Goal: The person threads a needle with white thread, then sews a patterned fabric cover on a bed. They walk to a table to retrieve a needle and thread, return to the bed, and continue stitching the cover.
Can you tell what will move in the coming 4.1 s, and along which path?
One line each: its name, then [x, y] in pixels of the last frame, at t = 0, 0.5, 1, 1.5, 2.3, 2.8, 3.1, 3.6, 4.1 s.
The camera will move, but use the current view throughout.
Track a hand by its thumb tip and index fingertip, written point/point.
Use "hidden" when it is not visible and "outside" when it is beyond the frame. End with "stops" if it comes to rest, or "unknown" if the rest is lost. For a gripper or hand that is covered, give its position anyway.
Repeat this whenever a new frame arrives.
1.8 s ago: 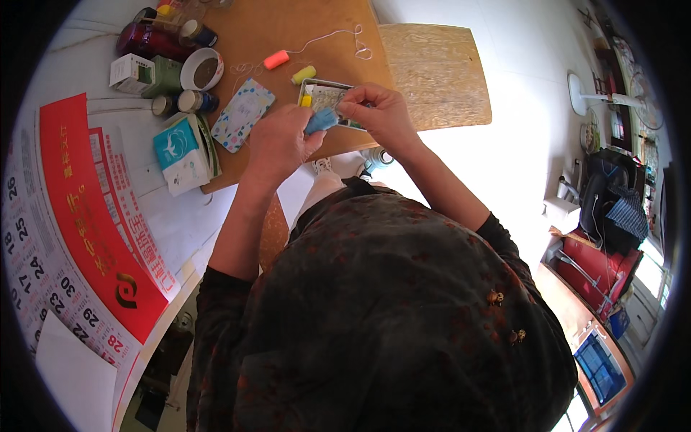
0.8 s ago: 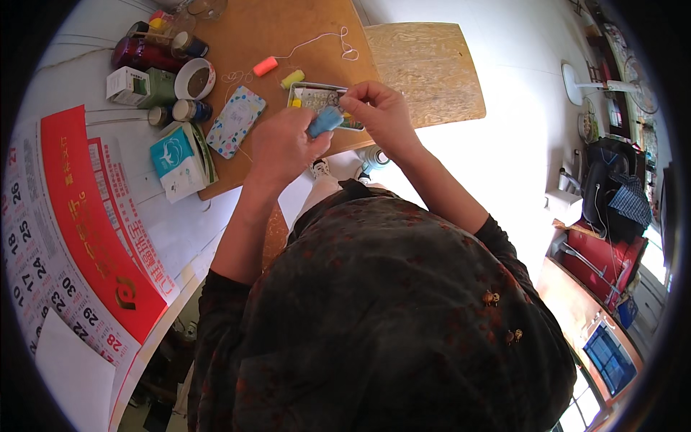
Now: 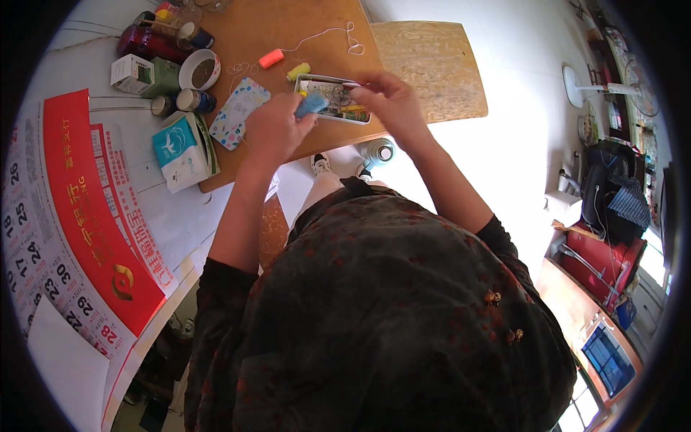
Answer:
blue thread spool: [311, 105] [349, 98] hidden hidden hidden hidden hidden hidden hidden
sewing needle: [352, 85] [389, 77] [452, 68] [586, 121] [272, 387] [212, 403] [178, 401] [129, 372] hidden
left hand: [315, 118]/[302, 107] [338, 107]/[317, 57] [449, 94]/[436, 41] [571, 128]/[565, 136] [335, 247]/[337, 246] [271, 361]/[274, 359] [244, 365]/[247, 364] [243, 339]/[247, 338] [199, 333]/[202, 333]
right hand: [358, 94]/[357, 84] [393, 103]/[387, 96] [462, 72]/[455, 70] [586, 133]/[584, 129] [445, 152]/[442, 153] [208, 403]/[208, 400] [174, 401]/[174, 399] [126, 371]/[125, 371] [84, 329]/[84, 329]

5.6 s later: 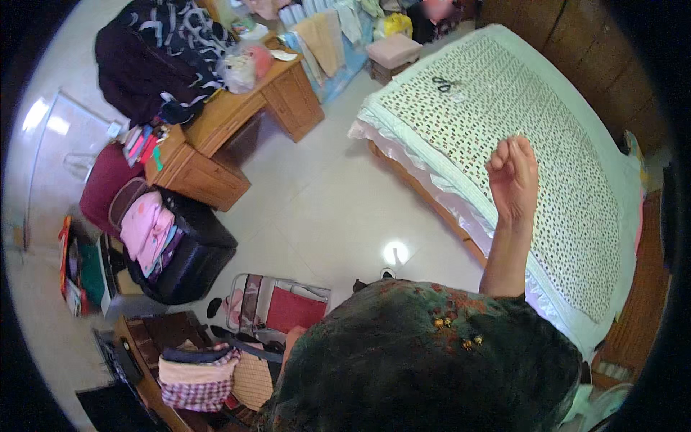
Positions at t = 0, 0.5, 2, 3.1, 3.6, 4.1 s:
sewing needle: hidden [425, 16] outside hidden hidden hidden
left hand: [307, 331]/[307, 334] [230, 220]/[228, 221] [374, 24]/[374, 26] [460, 21]/[464, 24] [477, 46]/[486, 50] [476, 45]/[485, 49]
right hand: [511, 142]/[507, 141] [422, 23]/[421, 22] outside [451, 29]/[450, 30] [412, 51]/[410, 54] [411, 53]/[410, 57]

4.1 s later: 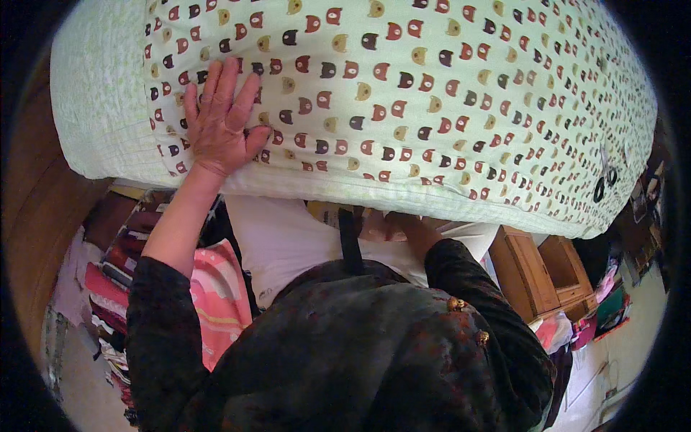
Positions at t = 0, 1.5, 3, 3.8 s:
bear-patterned fabric cover: [389, 86] [389, 86] [460, 4] outside
left hand: [270, 121]/[258, 75] [124, 158]/[128, 136] [203, 141]/[207, 125] [201, 137]/[201, 133]
right hand: [384, 216]/[387, 210] [361, 207]/[363, 199] [399, 203]/[401, 191] [378, 156]/[384, 136]

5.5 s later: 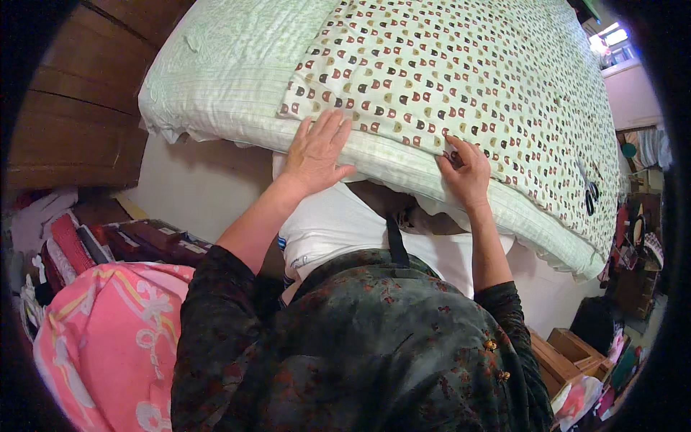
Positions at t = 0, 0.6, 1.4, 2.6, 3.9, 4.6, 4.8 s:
bear-patterned fabric cover: [459, 86] [471, 68] [482, 63] [488, 68] [468, 63] stops
left hand: [352, 163]/[349, 122] [328, 80]/[319, 87] [322, 73]/[307, 67] [325, 40]/[329, 40] [287, 63]/[293, 83] [301, 34]/[301, 36] [285, 12]/[291, 12]

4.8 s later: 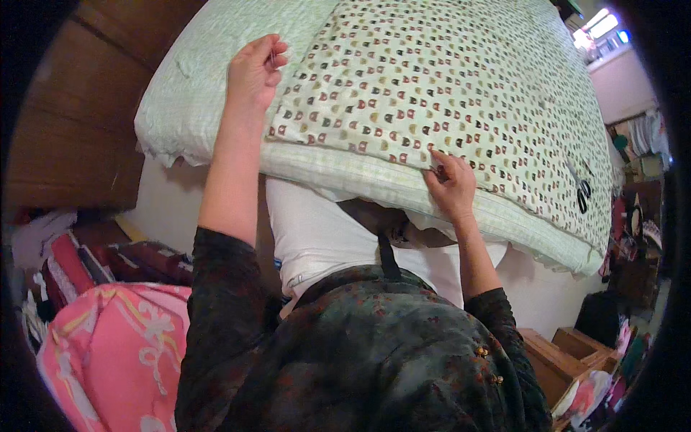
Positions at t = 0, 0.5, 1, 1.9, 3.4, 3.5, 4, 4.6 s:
sewing needle: hidden hidden hidden hidden hidden [441, 138] [390, 116] [376, 111]
white thread: [278, 97] hidden hidden [339, 97] [326, 139] [327, 138] [326, 133] [369, 99]
left hand: [272, 39]/[278, 39] [409, 114]/[415, 110] [404, 130]/[411, 123] [356, 153]/[383, 128] [301, 214]/[310, 194] [303, 210]/[311, 187] [284, 182]/[284, 189] [361, 98]/[360, 101]
right hand: [433, 174]/[436, 157] [430, 177]/[435, 160] [431, 177]/[436, 159] [436, 184]/[438, 162] [443, 153]/[445, 136] [440, 141]/[434, 131] [389, 121]/[384, 120] [376, 118]/[371, 116]

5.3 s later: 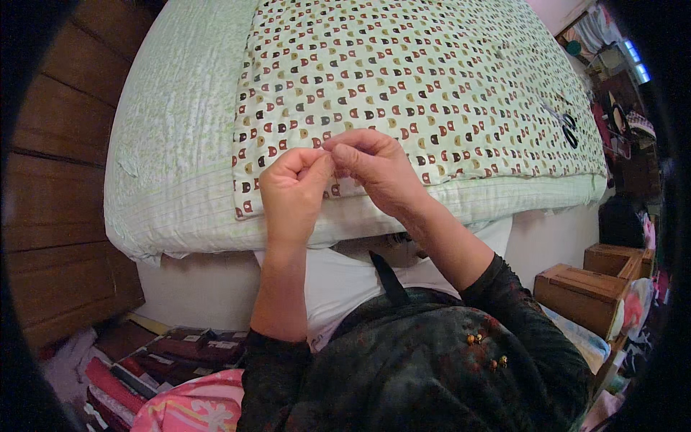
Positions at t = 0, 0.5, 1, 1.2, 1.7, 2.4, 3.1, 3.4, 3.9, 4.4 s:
sewing needle: [331, 154] [331, 178] [333, 164] [333, 162] [338, 157] [338, 158] [338, 159] [338, 158] [338, 159] hidden
left hand: [329, 155]/[332, 158] [320, 158]/[321, 163] [313, 156]/[313, 160] [322, 162]/[324, 169] [330, 160]/[330, 169] [330, 160]/[331, 169] [329, 162]/[330, 170] [331, 160]/[331, 170] [330, 161]/[332, 169] [329, 161]/[332, 162]
right hand: [337, 150]/[328, 149] [346, 151]/[342, 159] [336, 173]/[330, 176] [337, 172]/[330, 174] [344, 173]/[336, 175] [344, 174]/[336, 174] stops

